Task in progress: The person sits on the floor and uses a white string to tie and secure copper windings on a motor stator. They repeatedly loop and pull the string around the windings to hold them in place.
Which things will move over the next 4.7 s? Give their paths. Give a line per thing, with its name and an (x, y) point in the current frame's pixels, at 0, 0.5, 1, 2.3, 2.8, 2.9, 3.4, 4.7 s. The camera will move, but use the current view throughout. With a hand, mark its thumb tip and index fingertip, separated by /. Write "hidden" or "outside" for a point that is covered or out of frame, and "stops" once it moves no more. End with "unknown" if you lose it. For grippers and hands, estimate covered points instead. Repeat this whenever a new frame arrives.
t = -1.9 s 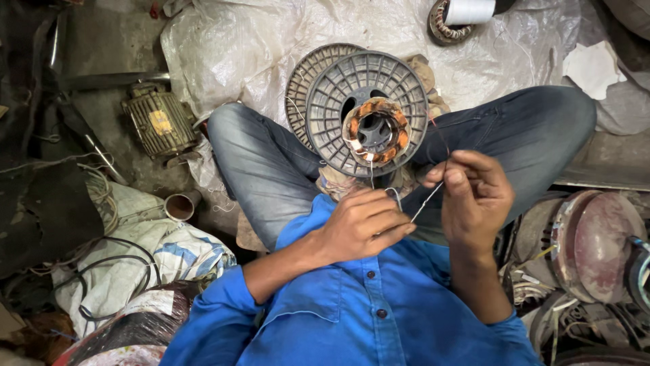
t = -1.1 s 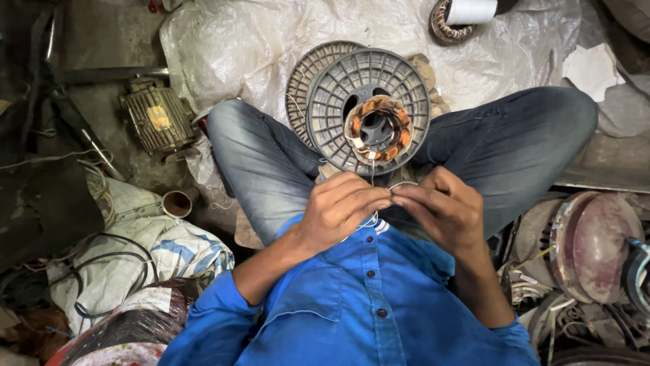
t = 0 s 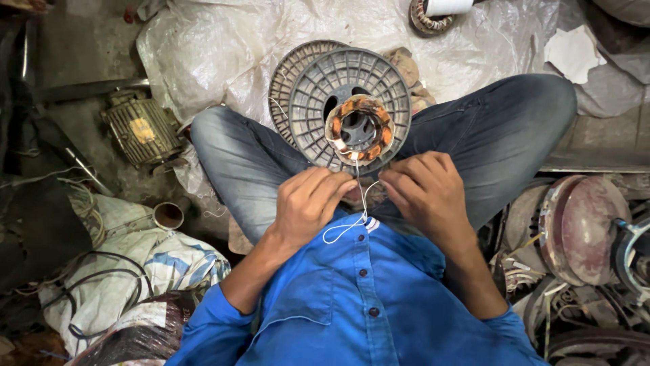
white string: (357, 216) (361, 215) (362, 211) (357, 182) (353, 195) (346, 193) (421, 146) (448, 137)
left hand: (355, 184)/(347, 178) (365, 180)/(357, 175) (363, 173)/(352, 177) (361, 202)/(366, 191) (363, 228)/(373, 222) (362, 224)/(371, 220) (338, 208)/(367, 204) (355, 197)/(368, 186)
right hand: (386, 183)/(386, 175) (386, 179)/(395, 169) (396, 144)/(401, 141) (361, 235)/(363, 222) (376, 225)/(363, 198) (377, 211)/(368, 192) (610, 127)/outside (459, 141)/(475, 133)

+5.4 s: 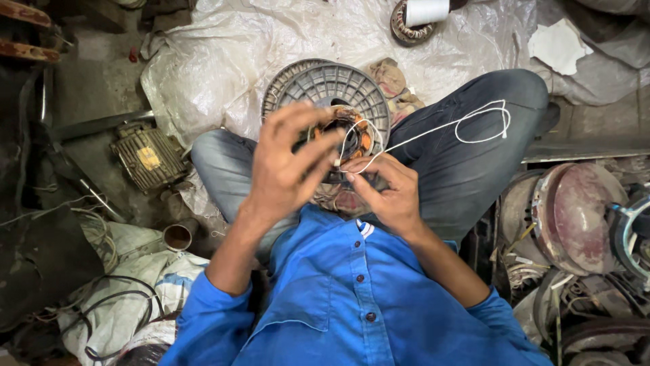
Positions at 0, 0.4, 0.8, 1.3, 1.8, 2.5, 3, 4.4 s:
white string: (427, 132) (419, 133) (424, 134) (429, 137) (430, 145) (432, 157) (422, 160) (328, 173)
left hand: (332, 154)/(335, 131) (337, 171)/(333, 156) (338, 172)/(338, 158) (341, 176)/(340, 157) (339, 174)/(338, 157) (330, 178)/(336, 159) (324, 179)/(333, 161) (313, 200)/(306, 188)
right hand: (350, 176)/(353, 170) (347, 155)/(349, 149) (347, 152)/(348, 139) (362, 172)/(375, 152) unknown

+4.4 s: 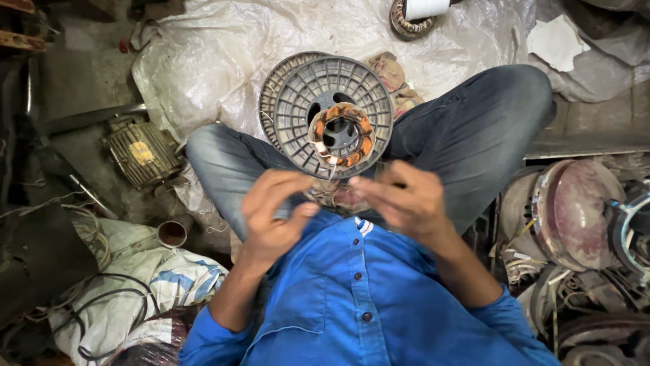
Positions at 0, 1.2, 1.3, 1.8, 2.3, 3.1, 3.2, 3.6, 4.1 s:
white string: (331, 175) (328, 170) (328, 170) (332, 172) (335, 189) (425, 161) (426, 158) (427, 163) (350, 140)
left hand: (317, 203)/(309, 190) (326, 177)/(320, 178) (325, 177)/(319, 177) (335, 188)/(334, 179) (339, 215)/(339, 202) (322, 226)/(342, 229) (325, 228)/(342, 231) (332, 213)/(349, 207) (294, 145)/(285, 131)
right hand: (367, 187)/(360, 174) (367, 150)/(366, 145) (363, 149)/(364, 144) (360, 158)/(363, 138) (341, 268)/(317, 258) unknown

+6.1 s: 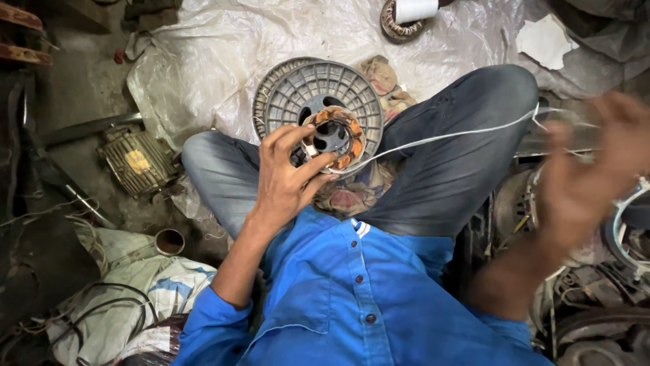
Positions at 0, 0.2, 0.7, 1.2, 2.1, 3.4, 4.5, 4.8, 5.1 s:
white string: (432, 139) (450, 141) (439, 163) (429, 167) (460, 179) (430, 192) (328, 170) (329, 171) (327, 166)
left hand: (334, 179)/(332, 158) (333, 179)/(332, 158) (325, 176)/(330, 155) (324, 178)/(330, 161) (346, 215)/(346, 204) (359, 238)/(358, 225) (333, 185)/(329, 183) (326, 177)/(321, 173) (328, 179)/(324, 173)
right hand: (512, 119)/(553, 102) (372, 185)/(391, 147) (341, 205)/(341, 205) (329, 224)/(333, 217) outside/(646, 122) (558, 106)/(582, 80) (370, 177)/(378, 170) (379, 149)/(385, 148) (381, 141)/(387, 139)

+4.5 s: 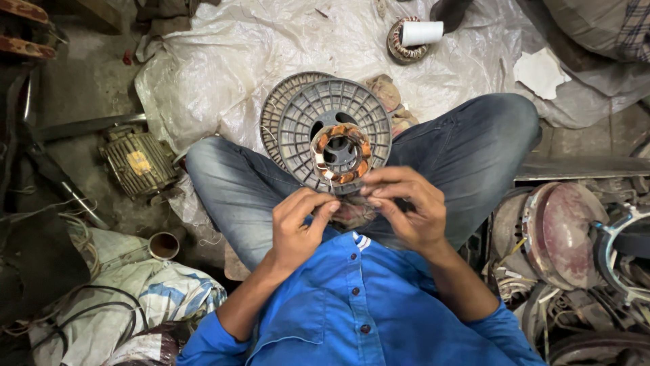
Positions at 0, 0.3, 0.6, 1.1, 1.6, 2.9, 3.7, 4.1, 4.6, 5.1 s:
white string: (331, 187) (333, 188) (331, 182) (332, 183) (333, 183) (425, 169) (435, 164) (433, 159) (439, 159) (444, 159)
left hand: (335, 202)/(331, 199) (328, 193)/(324, 189) (330, 195)/(327, 189) (332, 196)/(329, 190) (340, 204)/(346, 194) (318, 208)/(337, 207) (334, 210)/(334, 191) (350, 205)/(354, 192) (335, 183)/(335, 164) (339, 181)/(336, 167)
right hand: (373, 196)/(381, 190) (382, 169)/(388, 169) (384, 161)/(390, 160) (378, 146)/(381, 142) (360, 168)/(362, 151) (619, 142)/(615, 142) (573, 138)/(569, 144) (347, 200)/(348, 185) (346, 178)/(351, 171) (349, 167)/(356, 157)

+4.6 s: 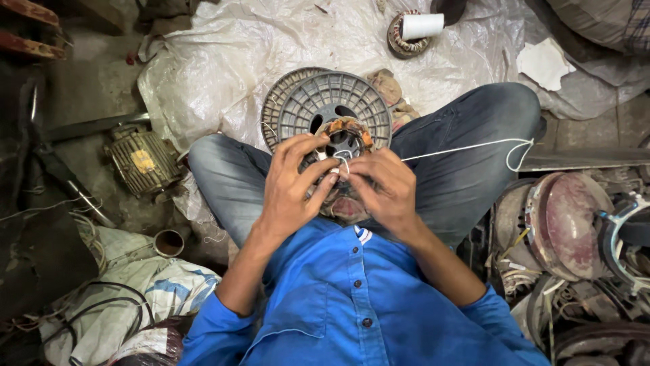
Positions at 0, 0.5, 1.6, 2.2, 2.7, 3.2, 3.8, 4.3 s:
white string: (437, 153) (441, 153) (373, 196) (342, 212) (383, 233) (350, 199) (423, 217) (421, 207)
right hand: (345, 174)/(349, 166) (348, 163)/(355, 153) (382, 261)/(386, 232) (345, 249)/(357, 240) (357, 196)/(368, 179) (354, 216)/(352, 214) (335, 242)/(337, 235) (335, 216)/(339, 216)

